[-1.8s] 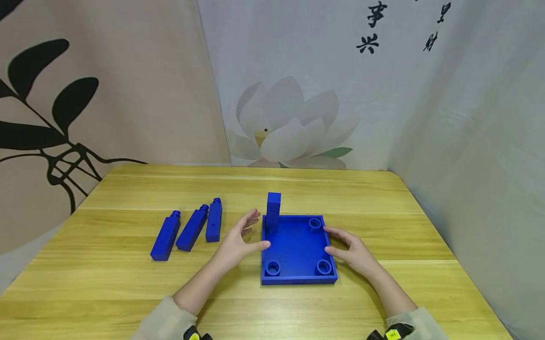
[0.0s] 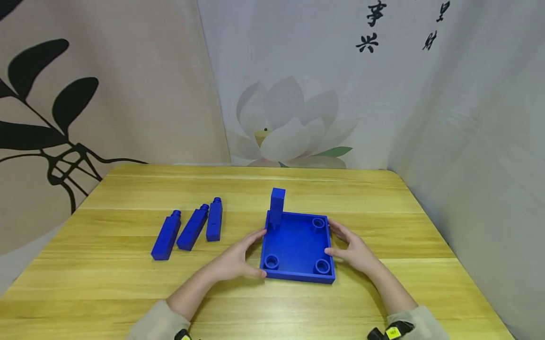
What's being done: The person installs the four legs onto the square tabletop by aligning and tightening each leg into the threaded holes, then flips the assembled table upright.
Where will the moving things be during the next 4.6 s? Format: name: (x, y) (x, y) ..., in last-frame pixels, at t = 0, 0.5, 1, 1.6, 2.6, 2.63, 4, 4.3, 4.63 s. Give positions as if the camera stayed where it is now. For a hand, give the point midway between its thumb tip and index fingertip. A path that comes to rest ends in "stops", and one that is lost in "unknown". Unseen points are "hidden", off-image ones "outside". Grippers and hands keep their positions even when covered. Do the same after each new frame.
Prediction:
left hand: (262, 251) (262, 246) (257, 240) (252, 228) (259, 223) (260, 223) (261, 224) (258, 230) (243, 229)
right hand: (321, 234) (325, 233) (330, 233) (330, 237) (328, 248) (327, 248) (323, 249) stops

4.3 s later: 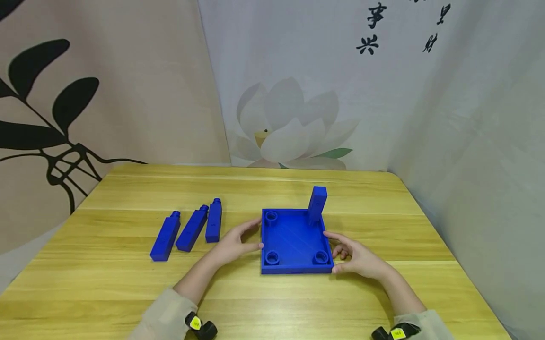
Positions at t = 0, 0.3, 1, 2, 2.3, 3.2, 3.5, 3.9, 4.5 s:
blue table leg: (166, 237) (166, 237) (166, 237) (166, 237) (166, 237) (164, 237) (162, 237) (163, 237) (156, 231)
left hand: (258, 231) (243, 230) (198, 223) (161, 234) (161, 237) (159, 243) (156, 242) (154, 240) (148, 234)

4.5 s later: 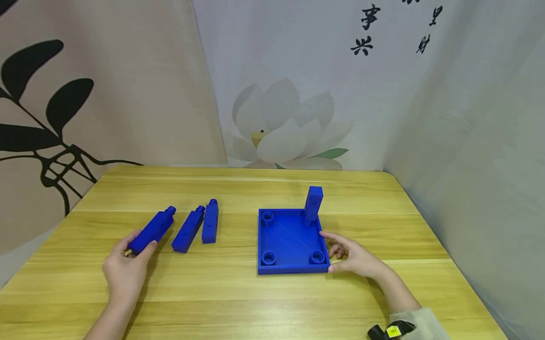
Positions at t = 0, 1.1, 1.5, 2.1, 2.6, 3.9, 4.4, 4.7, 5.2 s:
blue table leg: (152, 231) (190, 205) (210, 202) (233, 196) (245, 189) (265, 196) (266, 202) stops
left hand: (143, 235) (178, 211) (196, 200) (221, 190) (237, 179) (262, 185) (263, 189) stops

